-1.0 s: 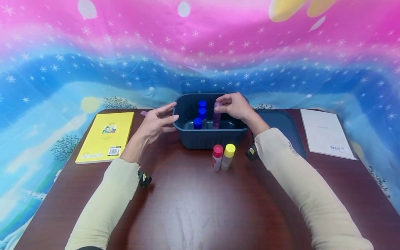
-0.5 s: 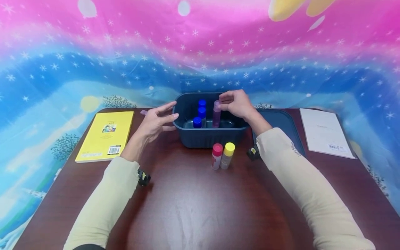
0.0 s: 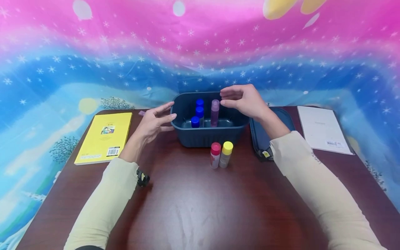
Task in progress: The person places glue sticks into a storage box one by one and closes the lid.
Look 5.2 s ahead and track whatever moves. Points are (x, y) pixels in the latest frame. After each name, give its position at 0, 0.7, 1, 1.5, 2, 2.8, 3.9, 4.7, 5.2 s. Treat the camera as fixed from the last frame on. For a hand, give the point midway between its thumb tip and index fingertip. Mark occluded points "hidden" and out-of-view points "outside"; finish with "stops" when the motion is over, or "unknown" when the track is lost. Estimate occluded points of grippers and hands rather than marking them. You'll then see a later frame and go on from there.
yellow-capped glue stick: (226, 155) (226, 155) (226, 155) (226, 155) (225, 155) (228, 151) (231, 114) (224, 108) (220, 111)
right hand: (223, 97) (224, 112) (222, 126) (224, 142) (225, 148) (231, 144) (241, 100) (231, 95) (224, 98)

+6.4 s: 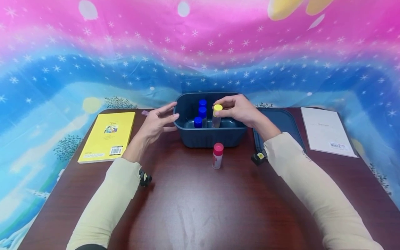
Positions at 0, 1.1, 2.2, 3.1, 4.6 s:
right hand: (217, 110) (216, 114) (220, 112) (213, 144) (217, 140)

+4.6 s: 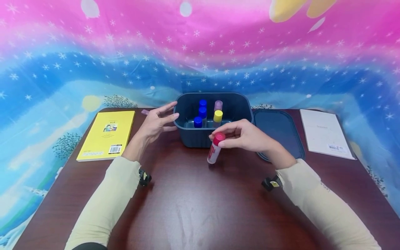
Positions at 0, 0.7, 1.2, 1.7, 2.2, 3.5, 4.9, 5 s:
red-capped glue stick: (216, 149) (215, 122) (224, 108) (230, 108) (229, 114) (224, 121) stops
right hand: (218, 140) (226, 108) (237, 93) (238, 94) (232, 104) (223, 120) stops

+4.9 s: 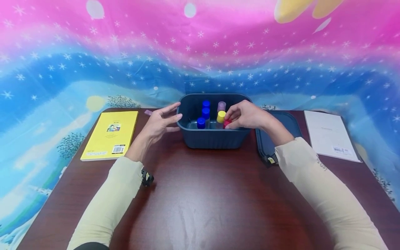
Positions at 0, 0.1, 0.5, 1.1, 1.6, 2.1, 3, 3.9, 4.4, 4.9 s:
right hand: (228, 125) (228, 124) (231, 121) (241, 110) (258, 104) (270, 110) (289, 115) (298, 120) (300, 123) (299, 126)

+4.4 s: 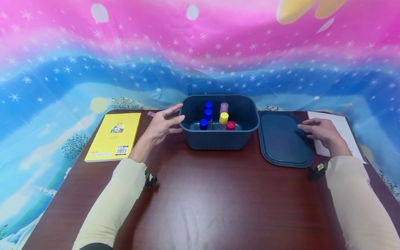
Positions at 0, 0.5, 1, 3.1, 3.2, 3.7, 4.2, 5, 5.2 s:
dark blue box lid: (285, 138) (282, 138) (276, 137) (297, 114) (297, 113) (292, 109) (276, 106) (250, 91) (246, 91)
left hand: (184, 110) (184, 110) (184, 110) (184, 109) (184, 109) (183, 105) (178, 97) (207, 104) (205, 104)
right hand: (303, 123) (303, 127) (301, 128) (331, 99) (333, 97) (325, 94) (310, 89) (285, 85) (281, 86)

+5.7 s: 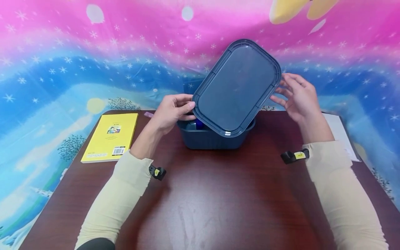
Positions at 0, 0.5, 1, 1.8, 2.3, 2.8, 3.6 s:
dark blue box lid: (237, 87) (239, 81) (237, 67) (236, 75) (239, 77) (237, 81) (221, 85)
left hand: (199, 100) (196, 91) (188, 77) (184, 78) (184, 80) (183, 86) (176, 88)
right hand: (284, 75) (286, 69) (285, 64) (282, 60) (288, 64) (287, 66) (271, 79)

